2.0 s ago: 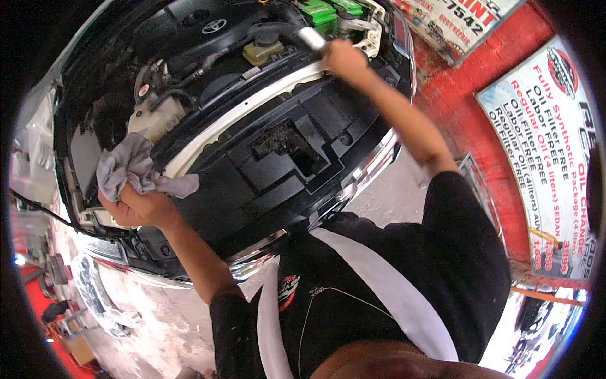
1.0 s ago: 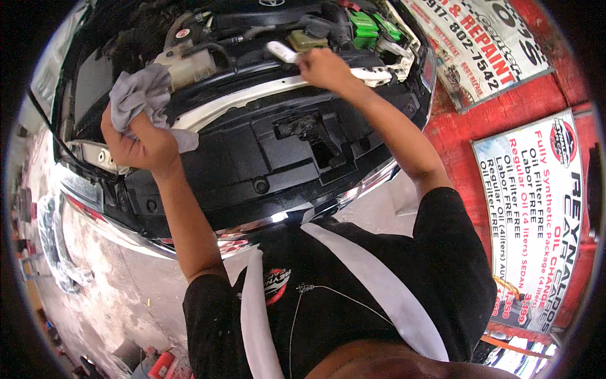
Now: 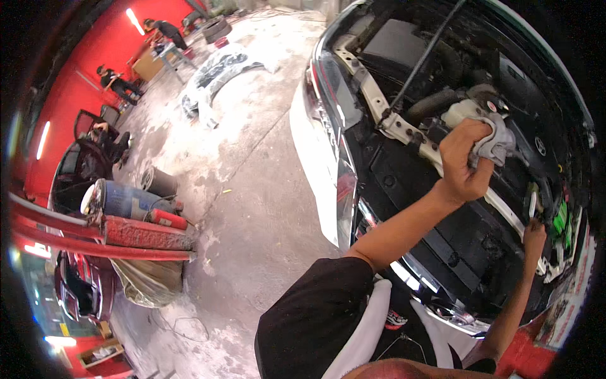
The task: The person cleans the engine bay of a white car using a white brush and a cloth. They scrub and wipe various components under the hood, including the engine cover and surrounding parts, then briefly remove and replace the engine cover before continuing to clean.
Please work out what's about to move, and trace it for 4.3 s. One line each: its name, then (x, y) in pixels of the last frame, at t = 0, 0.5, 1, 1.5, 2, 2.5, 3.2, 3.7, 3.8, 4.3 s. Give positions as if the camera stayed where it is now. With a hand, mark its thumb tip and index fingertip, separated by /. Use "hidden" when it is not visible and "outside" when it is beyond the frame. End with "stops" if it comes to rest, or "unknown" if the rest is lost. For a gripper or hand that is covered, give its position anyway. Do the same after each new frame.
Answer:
white scrub brush: (533, 206) (522, 191) (507, 174) (489, 155) (458, 143) (429, 119) (459, 149) (424, 285) (398, 291) (224, 249)
gray cloth: (496, 141) (489, 144) (479, 151) (445, 124) (409, 119) (414, 117) (401, 229) (197, 247) (183, 232) (221, 249)
left hand: (486, 154)/(486, 133) (475, 159)/(483, 140) (471, 165)/(478, 146) (443, 134)/(447, 116) (397, 119)/(395, 96) (408, 131)/(399, 99) (391, 252)/(387, 212) (147, 249)/(166, 225) (142, 237)/(163, 214) (205, 247)/(219, 230)
right hand: (520, 211)/(524, 209) (486, 184)/(488, 182) (497, 186)/(499, 185) (490, 178)/(491, 176) (463, 165)/(465, 163) (435, 138)/(441, 137) (467, 169)/(468, 154) (426, 313)/(428, 291) (403, 319)/(405, 297) (245, 270)/(239, 256)

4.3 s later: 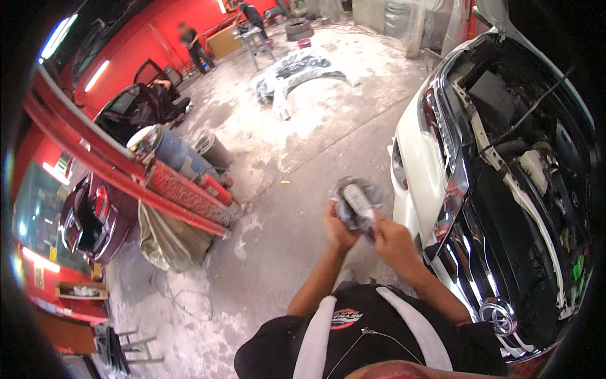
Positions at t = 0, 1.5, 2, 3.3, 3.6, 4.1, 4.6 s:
white scrub brush: (363, 206) (306, 91) (324, 78) (416, 32) (454, 43) (511, 79) (516, 102)
gray cloth: (352, 207) (303, 86) (328, 82) (409, 21) (439, 19) (494, 38) (554, 124)
left hand: (337, 199)/(358, 187) (293, 82)/(302, 81) (323, 76)/(329, 78) (395, 9)/(408, 11) (433, 8)/(445, 12) (496, 29)/(505, 34) (545, 131)/(554, 131)
right hand: (377, 231)/(374, 217) (312, 98)/(316, 103) (324, 86)/(327, 93) (399, 34)/(399, 37) (437, 46)/(439, 47) (495, 80)/(497, 89) (497, 98)/(501, 105)

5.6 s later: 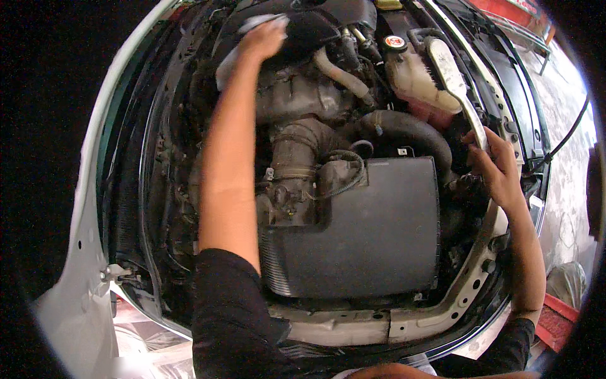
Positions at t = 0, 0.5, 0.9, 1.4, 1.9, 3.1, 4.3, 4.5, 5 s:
white scrub brush: (461, 95) (469, 108) (449, 118) (448, 125) (447, 117) (436, 135) (434, 136) (449, 111) (350, 18)
gray cloth: (258, 27) (238, 29) (229, 34) (271, 16) (305, 5) (243, 25) (268, 20) (236, 37) (170, 210)
left hand: (285, 29)/(286, 18) (258, 23)/(247, 21) (248, 28)/(232, 25) (284, 13)/(272, 9) (305, 15)/(306, 6) (253, 23)/(237, 23) (285, 19)/(278, 16) (227, 35)/(222, 28) (148, 202)/(145, 184)
right hand: (475, 151)/(474, 132) (482, 165)/(485, 145) (473, 172)/(475, 162) (473, 175)/(474, 163) (470, 170)/(471, 158) (466, 186)/(463, 170) (467, 182)/(461, 163) (471, 161)/(468, 135) (372, 37)/(365, 29)

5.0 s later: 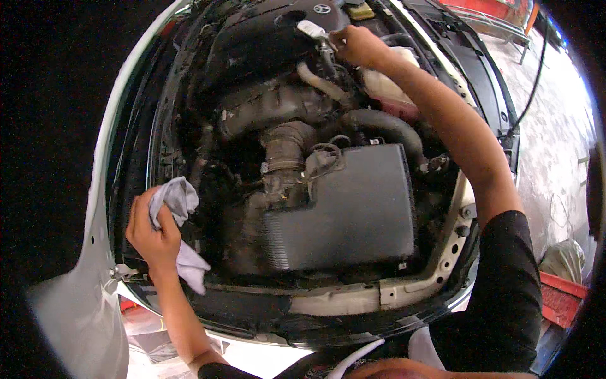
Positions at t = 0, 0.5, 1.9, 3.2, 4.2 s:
white scrub brush: (318, 33) (324, 22) (255, 32) (291, 35) (274, 31)
gray cloth: (177, 208) (188, 207) (209, 200) (199, 208) (192, 212)
left hand: (157, 202)/(154, 188) (168, 208)/(166, 197) (191, 196)/(188, 185) (180, 201)/(179, 193) (176, 203)/(175, 197)
right hand: (338, 48)/(332, 41) (343, 28)/(340, 25) (253, 56)/(256, 50) (309, 45)/(318, 42) (288, 37)/(293, 37)

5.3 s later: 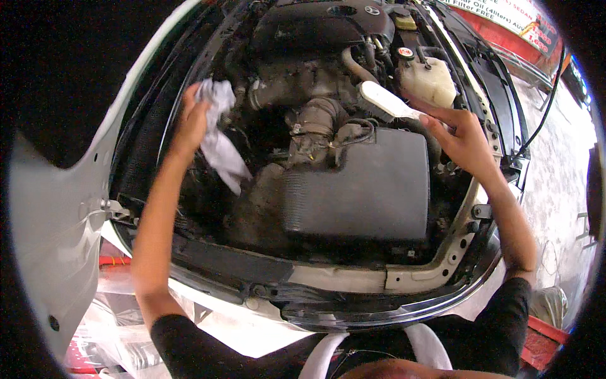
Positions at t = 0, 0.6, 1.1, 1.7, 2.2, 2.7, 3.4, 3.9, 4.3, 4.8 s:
white scrub brush: (398, 108) (423, 102) (434, 87) (426, 89) (447, 77) (442, 86) (430, 92) (430, 99) (442, 90) (430, 88)
gray cloth: (218, 116) (248, 41) (277, 46) (229, 57) (318, 45) (236, 51) (279, 19) (346, 28) (331, 53) (266, 58)
left hand: (207, 100)/(205, 86) (249, 42)/(243, 39) (307, 25)/(278, 42) (241, 40)/(225, 56) (347, 42)/(319, 39) (251, 43)/(233, 48) (293, 23)/(291, 23) (361, 43)/(363, 33) (311, 61)/(331, 63) (237, 91)/(260, 72)
right hand: (427, 119)/(426, 111) (444, 117)/(445, 119) (455, 105)/(453, 111) (449, 107)/(448, 111) (466, 98)/(462, 99) (459, 105)/(454, 111) (450, 108)/(448, 114) (452, 116)/(450, 119) (462, 108)/(459, 111) (444, 114)/(442, 104)

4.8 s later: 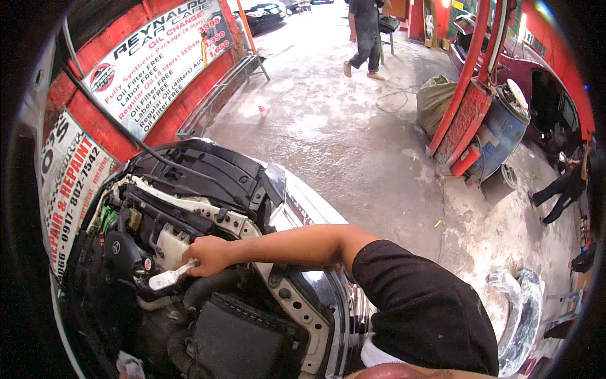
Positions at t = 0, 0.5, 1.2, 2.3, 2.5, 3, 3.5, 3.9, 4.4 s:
white scrub brush: (172, 277) (172, 277) (173, 291) (293, 305) (321, 340) outside outside outside outside
gray cloth: (130, 366) outside outside outside outside (415, 363) outside outside outside
left hand: outside/(138, 376) outside outside unknown
right hand: (194, 274)/(188, 267) (191, 272)/(185, 265) (188, 281)/(184, 276) (270, 319)/(253, 319) (367, 293)/(348, 276) (389, 364)/(358, 371) outside outside outside

